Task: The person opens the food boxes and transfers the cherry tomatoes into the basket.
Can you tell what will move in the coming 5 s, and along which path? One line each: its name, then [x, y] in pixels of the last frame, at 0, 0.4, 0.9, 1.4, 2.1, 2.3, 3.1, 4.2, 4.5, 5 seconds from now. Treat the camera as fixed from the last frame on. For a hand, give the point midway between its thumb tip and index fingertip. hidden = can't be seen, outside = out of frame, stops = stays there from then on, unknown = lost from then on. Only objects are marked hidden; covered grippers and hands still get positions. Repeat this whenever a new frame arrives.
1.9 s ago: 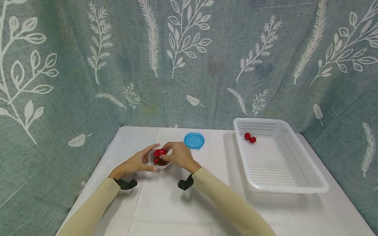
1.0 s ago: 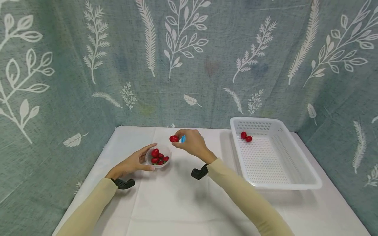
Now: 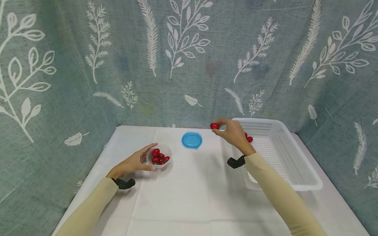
red cherry tomato: [214, 126] [228, 126] [239, 126] [248, 134] [240, 143] stops
right hand: [206, 128] [220, 127] [231, 127] [240, 134] [241, 138] [240, 135] [205, 129] [162, 147] [153, 152] [149, 154]

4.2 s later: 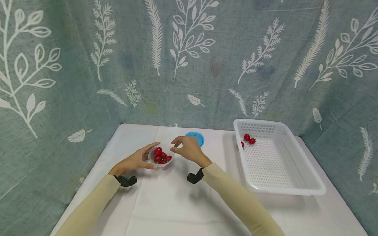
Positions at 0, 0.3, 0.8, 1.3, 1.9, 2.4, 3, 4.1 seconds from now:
red cherry tomato: [158, 151] [158, 151] [158, 151] [158, 151] [156, 154] [159, 152] [170, 144] [206, 134]
right hand: [164, 146] [156, 151] [152, 153] [150, 153] [149, 154] [152, 153] [162, 145] [197, 134]

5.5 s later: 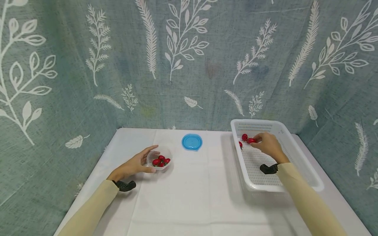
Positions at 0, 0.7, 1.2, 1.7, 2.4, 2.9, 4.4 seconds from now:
red cherry tomato: [252, 141] [259, 144] [259, 148] stops
right hand: [244, 142] [252, 146] [245, 142] [225, 138] [199, 140] [179, 147] [152, 165]

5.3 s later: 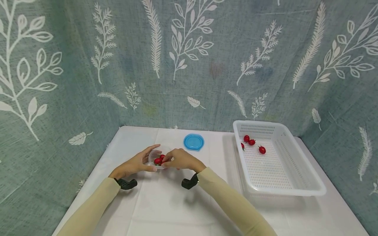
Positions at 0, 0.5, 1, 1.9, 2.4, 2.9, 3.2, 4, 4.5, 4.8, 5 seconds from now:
red cherry tomato: hidden [163, 159] [163, 160] [178, 144] [190, 141] [207, 140] [215, 140] [243, 139] [259, 142] [265, 143] [268, 144]
right hand: [156, 165] [156, 164] [154, 162] [169, 147] [181, 143] [198, 141] [206, 141] [233, 140] [249, 143] [256, 144] [259, 145]

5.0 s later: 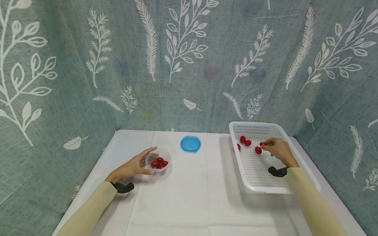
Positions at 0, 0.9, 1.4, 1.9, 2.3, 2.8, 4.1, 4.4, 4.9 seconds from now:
red cherry tomato: [263, 144] [272, 153] stops
right hand: [254, 145] [259, 143] [244, 137] [222, 134] [204, 136] [186, 140] [148, 164] stops

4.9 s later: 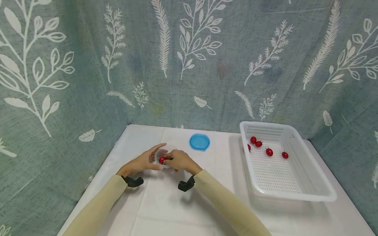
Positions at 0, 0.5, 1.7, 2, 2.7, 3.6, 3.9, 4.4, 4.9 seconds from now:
red cherry tomato: hidden hidden hidden hidden hidden [165, 162] [167, 159] [170, 155] [176, 148]
right hand: [156, 161] [156, 161] [164, 163] [165, 164] [158, 163] [157, 164] [158, 161] [161, 154] [167, 149]

